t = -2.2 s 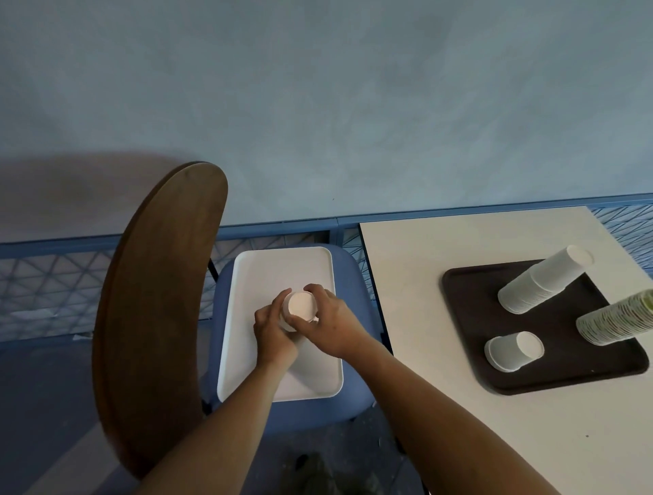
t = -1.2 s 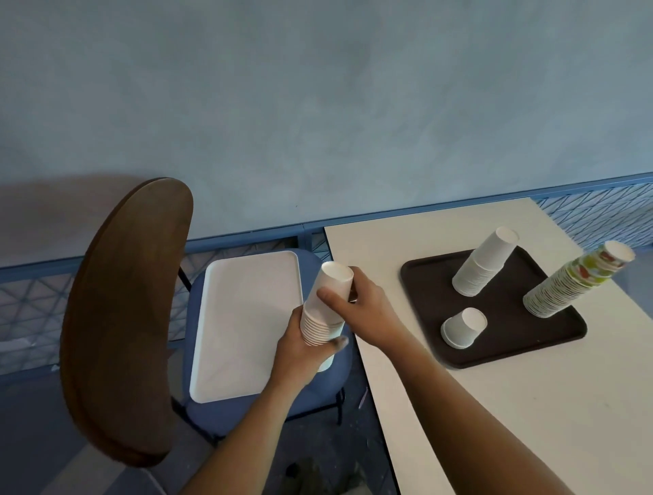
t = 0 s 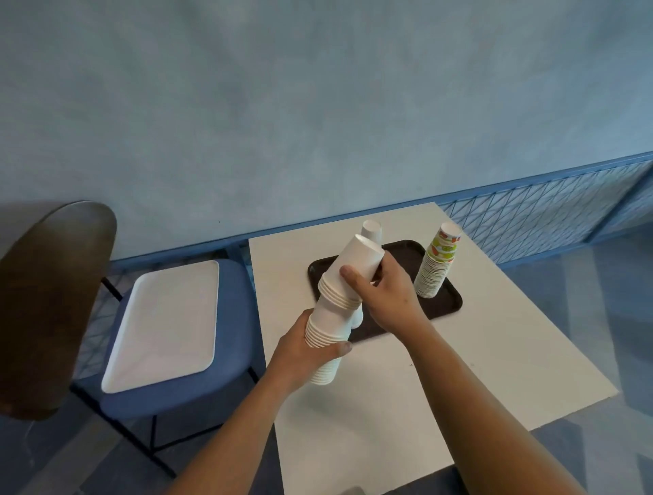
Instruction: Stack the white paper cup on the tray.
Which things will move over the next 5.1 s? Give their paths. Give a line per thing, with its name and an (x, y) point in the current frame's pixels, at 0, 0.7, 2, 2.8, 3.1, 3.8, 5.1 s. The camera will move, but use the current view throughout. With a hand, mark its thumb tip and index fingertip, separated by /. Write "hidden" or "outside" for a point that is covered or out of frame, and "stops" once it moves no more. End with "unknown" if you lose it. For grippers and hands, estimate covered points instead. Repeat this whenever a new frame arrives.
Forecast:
stack of white paper cups: (335, 314) (320, 310) (345, 290) (355, 287) (357, 285) (338, 294) (356, 284)
left hand: (351, 346)/(331, 317) (342, 321)/(316, 302) (368, 294)/(338, 282) (378, 300)/(353, 291) (381, 299)/(353, 287) (362, 299)/(335, 290) (380, 305)/(352, 286)
right hand: (345, 266)/(361, 261) (389, 245)/(391, 244) (382, 279)/(376, 260) (350, 268)/(354, 260) (354, 258)/(359, 253) (356, 278)/(365, 266) (353, 272)/(354, 259)

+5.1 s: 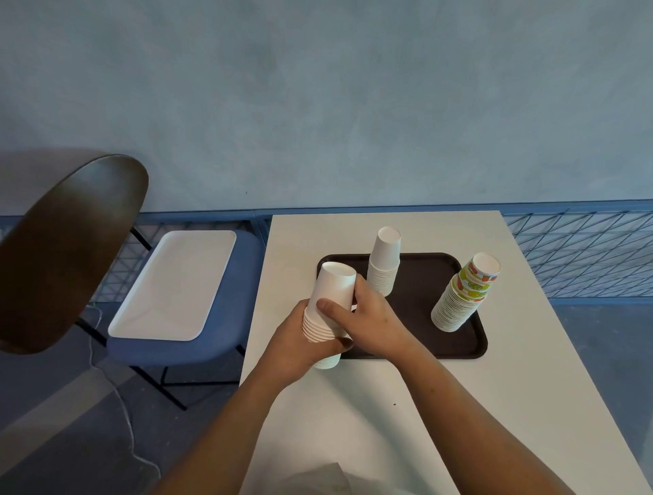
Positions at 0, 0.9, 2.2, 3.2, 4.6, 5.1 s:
stack of white paper cups: (328, 311) (332, 308) (314, 312) (332, 310) (309, 291) (334, 265)
left hand: (349, 344)/(328, 309) (351, 338)/(329, 303) (336, 328)/(311, 296) (351, 347)/(325, 297) (327, 302)/(312, 283) (352, 283)/(331, 257)
right hand: (321, 299)/(336, 280) (329, 288)/(345, 275) (361, 301)/(369, 279) (334, 289)/(347, 271) (340, 318)/(356, 288) (380, 315)/(387, 295)

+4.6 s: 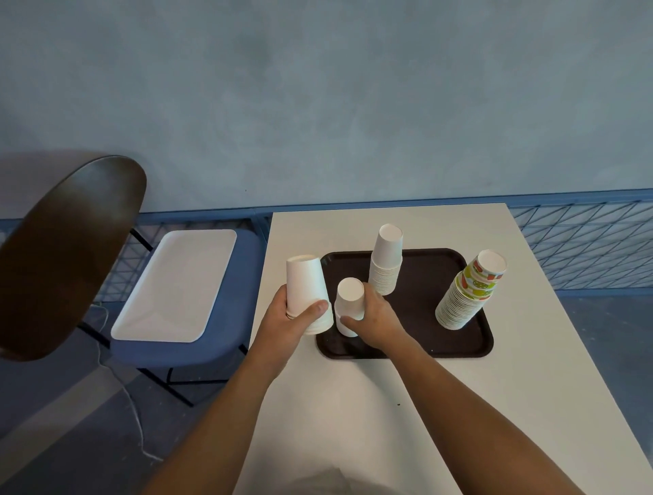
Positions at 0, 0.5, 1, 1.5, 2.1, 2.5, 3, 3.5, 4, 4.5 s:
stack of white paper cups: (308, 293) (333, 266) (347, 286) (354, 298) (350, 281) (348, 272) stops
tall stack of white paper cups: (386, 260) (386, 260) (386, 260) (386, 260) (385, 264) (394, 274) (396, 274) (400, 278) (410, 277) (426, 280)
stack of colorful patterned paper cups: (469, 291) (469, 291) (469, 291) (469, 291) (469, 291) (469, 291) (469, 291) (469, 291) (461, 290) (464, 277)
short stack of white paper cups: (348, 322) (348, 322) (348, 322) (355, 322) (351, 302) (349, 294) (351, 296) stops
left hand: (327, 305)/(311, 285) (353, 284)/(331, 257) (367, 297)/(342, 268) (364, 304)/(363, 263) (355, 277)/(355, 247) (353, 269)/(354, 240) (369, 273)/(359, 229) (403, 267)/(421, 223) (414, 266)/(418, 237) (426, 265)/(427, 241)
right hand: (342, 319)/(357, 288) (383, 316)/(390, 294) (393, 319)/(399, 299) (400, 269)/(406, 247) (386, 243)/(384, 223) (394, 256)/(392, 234) (392, 255)/(404, 219) (460, 264)/(477, 227) (475, 298)/(466, 260) (478, 274)/(465, 243)

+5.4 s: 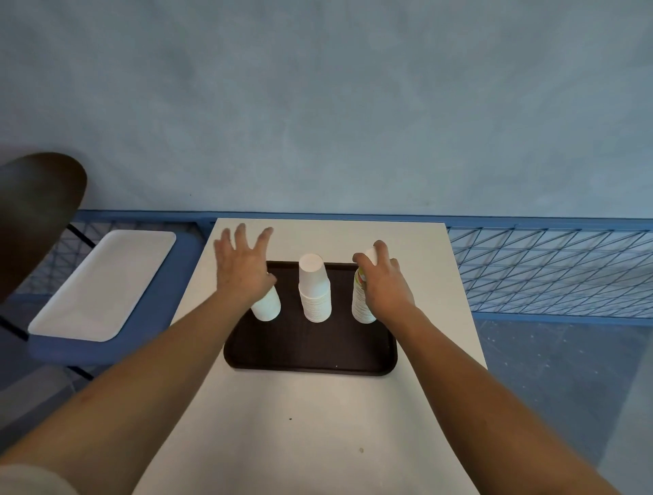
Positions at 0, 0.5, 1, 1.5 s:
left hand: (272, 274)/(264, 228) (257, 279)/(258, 251) (258, 278)/(264, 247) (262, 282)/(248, 245)
right hand: (374, 294)/(358, 260) (370, 288)/(357, 262) (369, 289)/(354, 262) (348, 279)/(348, 248)

